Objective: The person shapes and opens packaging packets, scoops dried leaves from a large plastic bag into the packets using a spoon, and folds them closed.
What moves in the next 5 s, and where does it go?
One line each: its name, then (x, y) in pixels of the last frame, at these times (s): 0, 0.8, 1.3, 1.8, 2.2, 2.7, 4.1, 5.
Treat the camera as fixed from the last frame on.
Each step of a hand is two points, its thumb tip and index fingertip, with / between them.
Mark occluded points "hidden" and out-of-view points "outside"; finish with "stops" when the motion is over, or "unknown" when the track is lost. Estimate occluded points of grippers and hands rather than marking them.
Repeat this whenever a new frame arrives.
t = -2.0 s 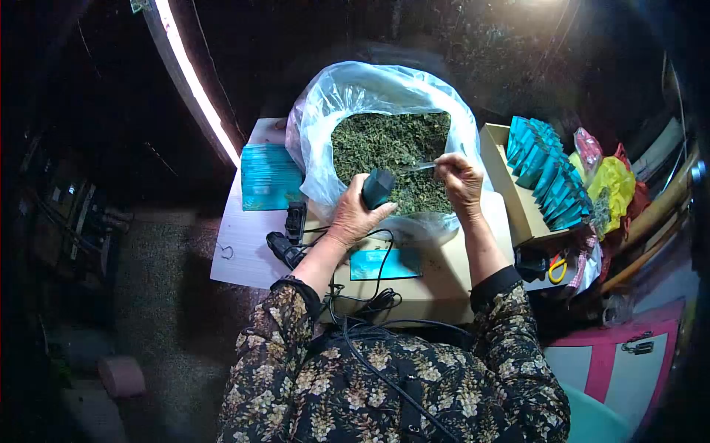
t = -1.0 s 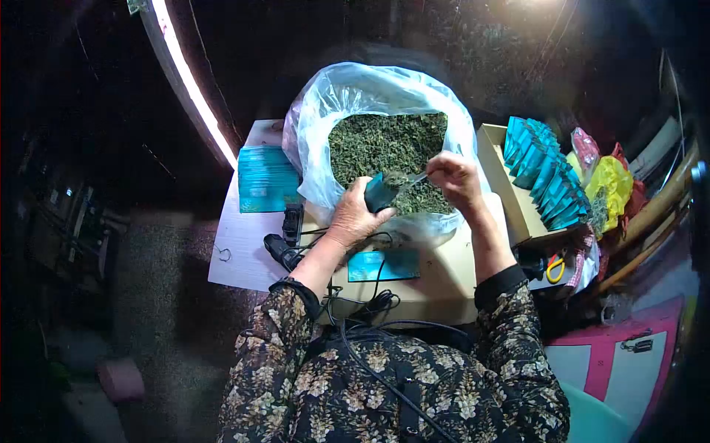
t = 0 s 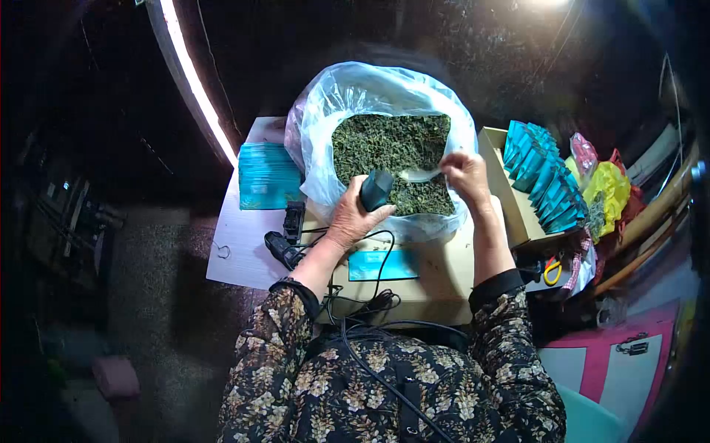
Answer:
clear plastic spoon: (424, 175) (419, 161) (415, 177) (408, 181) (402, 178) (387, 175) (407, 175) (421, 197)
left hand: (392, 211)/(371, 181) (392, 210)/(372, 182) (393, 210)/(372, 180) (393, 210)/(372, 180) (392, 212)/(373, 181) (393, 211)/(372, 180) (393, 211)/(372, 179) (408, 212)/(387, 164)
right hand: (447, 163)/(441, 164) (438, 162)/(435, 160) (438, 178)/(436, 173) (436, 175)/(434, 173) (416, 169)/(415, 169) (395, 165)/(394, 166) (435, 171)/(430, 168) (412, 213)/(421, 176)

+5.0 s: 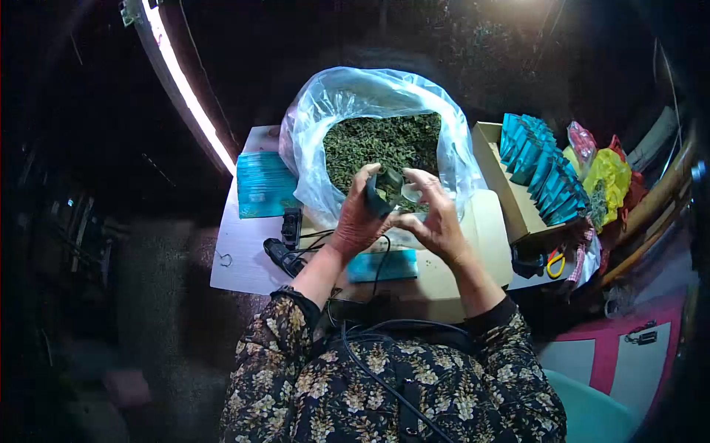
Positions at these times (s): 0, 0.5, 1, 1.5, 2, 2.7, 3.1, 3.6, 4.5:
teal foil packet: (380, 193) (469, 231) (466, 245) (465, 239) (478, 234) (559, 168) (531, 160) stops
left hand: (400, 212)/(376, 166) (469, 252)/(460, 201) (456, 259)/(459, 222) (453, 256)/(449, 244) (454, 253)/(462, 235) (473, 258)/(478, 238) (468, 267)/(471, 255) (467, 270)/(469, 260) (464, 275)/(465, 263)
right hand: (403, 213)/(409, 175) (457, 247)/(466, 216) (461, 252)/(466, 232) (460, 256)/(474, 233) (460, 246)/(491, 225) (537, 169)/(558, 158) (518, 165)/(537, 164) (519, 166)/(535, 170) (525, 165)/(527, 175)

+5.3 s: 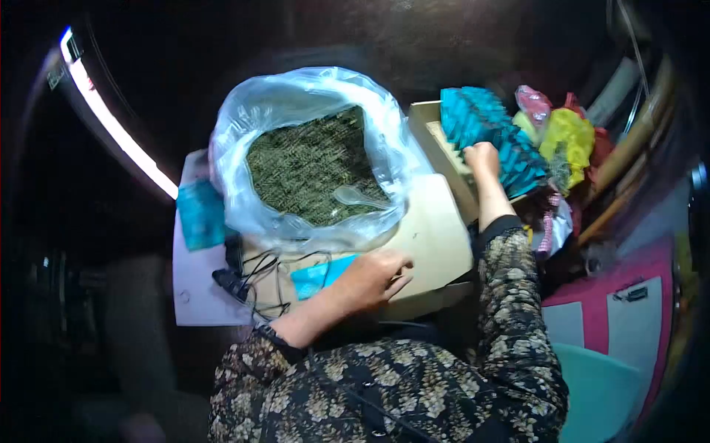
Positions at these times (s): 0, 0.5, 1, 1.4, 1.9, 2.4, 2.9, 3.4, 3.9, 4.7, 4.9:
teal foil packet: (323, 277) (323, 277) (328, 273) (354, 250) (352, 295) (345, 279) (340, 274) (357, 307) (343, 308) (281, 316) (276, 315)
flat cardboard sheet: (413, 249) (413, 249) (413, 249) (413, 249) (413, 249) (413, 249) (413, 249) (413, 249) (377, 273) (366, 277) (367, 278)
black power cable: (266, 277) (266, 277) (266, 277) (266, 277) (266, 277) (266, 277) (266, 277) (266, 277) (276, 289) (281, 329) (278, 330)
left hand: (406, 280)/(406, 267) (245, 261)/(239, 250) (328, 300)/(323, 283) (336, 312)/(332, 296) (355, 306)/(356, 276) (357, 301)/(359, 295) (353, 299)/(354, 288) (341, 320)/(346, 297) (327, 324)/(335, 306) (285, 343)/(285, 325) (282, 342)/(281, 324)
right hand: (468, 149)/(472, 152) (408, 216)/(405, 208) (351, 282)/(343, 260) (378, 262)/(382, 253) (371, 284)/(362, 279) (370, 281)/(363, 261) (374, 290)/(367, 270) (396, 329)/(396, 332) (417, 309)/(410, 311) (431, 312)/(437, 290) (438, 317)/(458, 291)

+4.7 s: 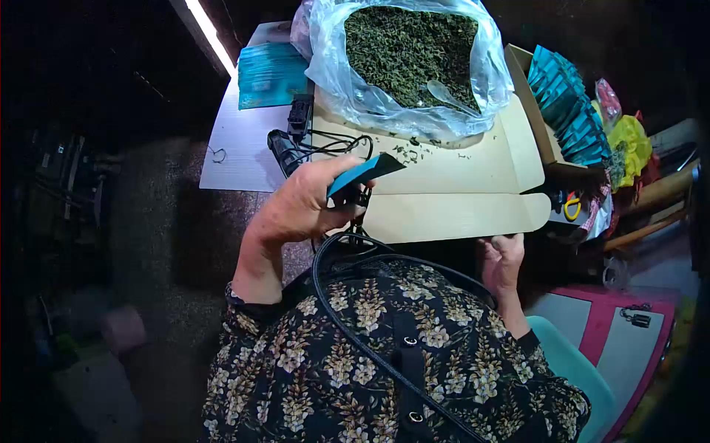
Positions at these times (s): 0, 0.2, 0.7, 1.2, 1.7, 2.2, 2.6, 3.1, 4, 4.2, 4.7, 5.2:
teal foil packet: (363, 175) (356, 172) (296, 156) (236, 138) (241, 91) (307, 78) (383, 77) (441, 125) stops
flat cardboard sheet: (435, 181) (434, 182) (424, 173) (424, 162) (422, 159) (427, 165) (436, 166) (443, 167) stops
black power cable: (349, 197) (344, 196) (319, 193) (302, 175) (297, 149) (322, 150) (311, 154) stops
left hand: (356, 211)/(368, 185) (353, 208)/(362, 182) (324, 202)/(321, 163) (290, 171)/(273, 134) (277, 106)/(265, 92) (316, 97)/(305, 77) (385, 88)/(377, 59) (453, 154)/(451, 143) (446, 157)/(447, 147) (447, 156)/(446, 141) (441, 153)/(438, 131) (441, 152)/(441, 129)
right hand: (497, 234)/(504, 215) (499, 244)/(522, 224) (507, 219)/(507, 211) (504, 185)/(502, 186) (500, 184)/(499, 181) (492, 208)/(491, 199) (484, 205)/(484, 183) (460, 138)/(466, 108) (463, 138)/(469, 102) (465, 137)/(468, 101) (464, 140)/(466, 103) (461, 142)/(464, 104)

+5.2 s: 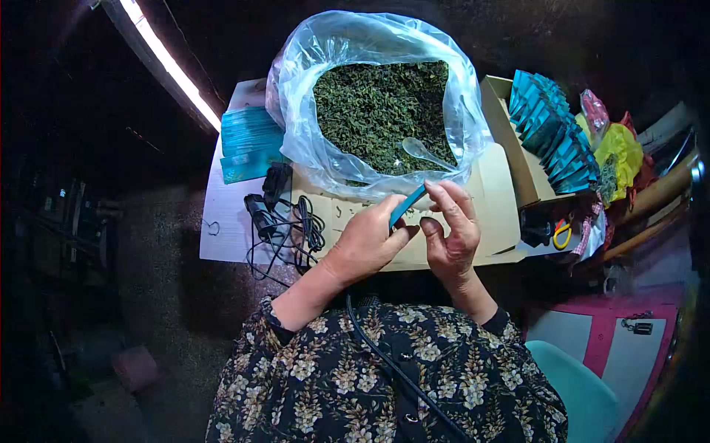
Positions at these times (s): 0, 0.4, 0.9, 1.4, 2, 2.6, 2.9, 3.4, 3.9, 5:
right hand: (428, 217)/(427, 183) (430, 216)/(428, 186) (429, 212)/(431, 186) (430, 215)/(429, 185) (430, 216)/(429, 187) (430, 215)/(428, 189) (429, 214)/(431, 194) (430, 209)/(430, 192) (423, 210)/(429, 202) (415, 231)/(425, 229)

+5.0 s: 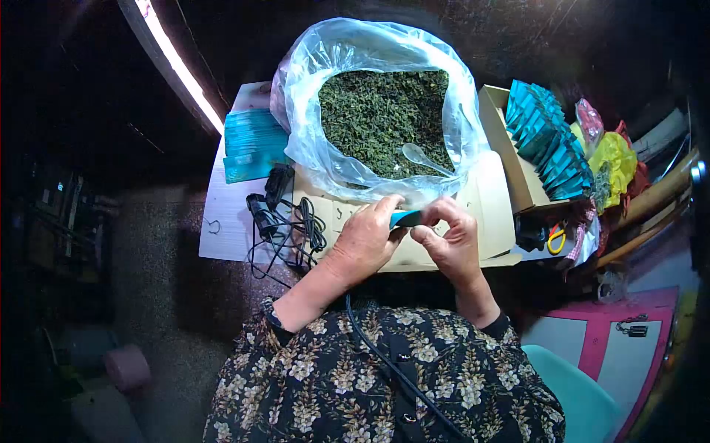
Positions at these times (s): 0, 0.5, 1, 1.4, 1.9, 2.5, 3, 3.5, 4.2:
teal foil packet: (406, 219) (406, 217) (414, 226) (423, 233) (423, 242) (421, 249) (427, 245) (420, 252) (424, 245)
left hand: (403, 229)/(400, 201) (402, 233)/(403, 203) (406, 243)/(409, 214) (409, 244)/(414, 217) (404, 251)/(420, 220) (406, 256)/(420, 231) (412, 261)/(419, 235) (404, 258)/(418, 238) (417, 264)/(421, 228)
right hand: (415, 231)/(424, 229) (407, 226)/(411, 217) (440, 229)/(443, 218) (443, 270)/(437, 235) (440, 282)/(429, 250) (433, 288)/(431, 256) (439, 291)/(451, 267) (432, 298)/(441, 274) (437, 283)/(433, 259)

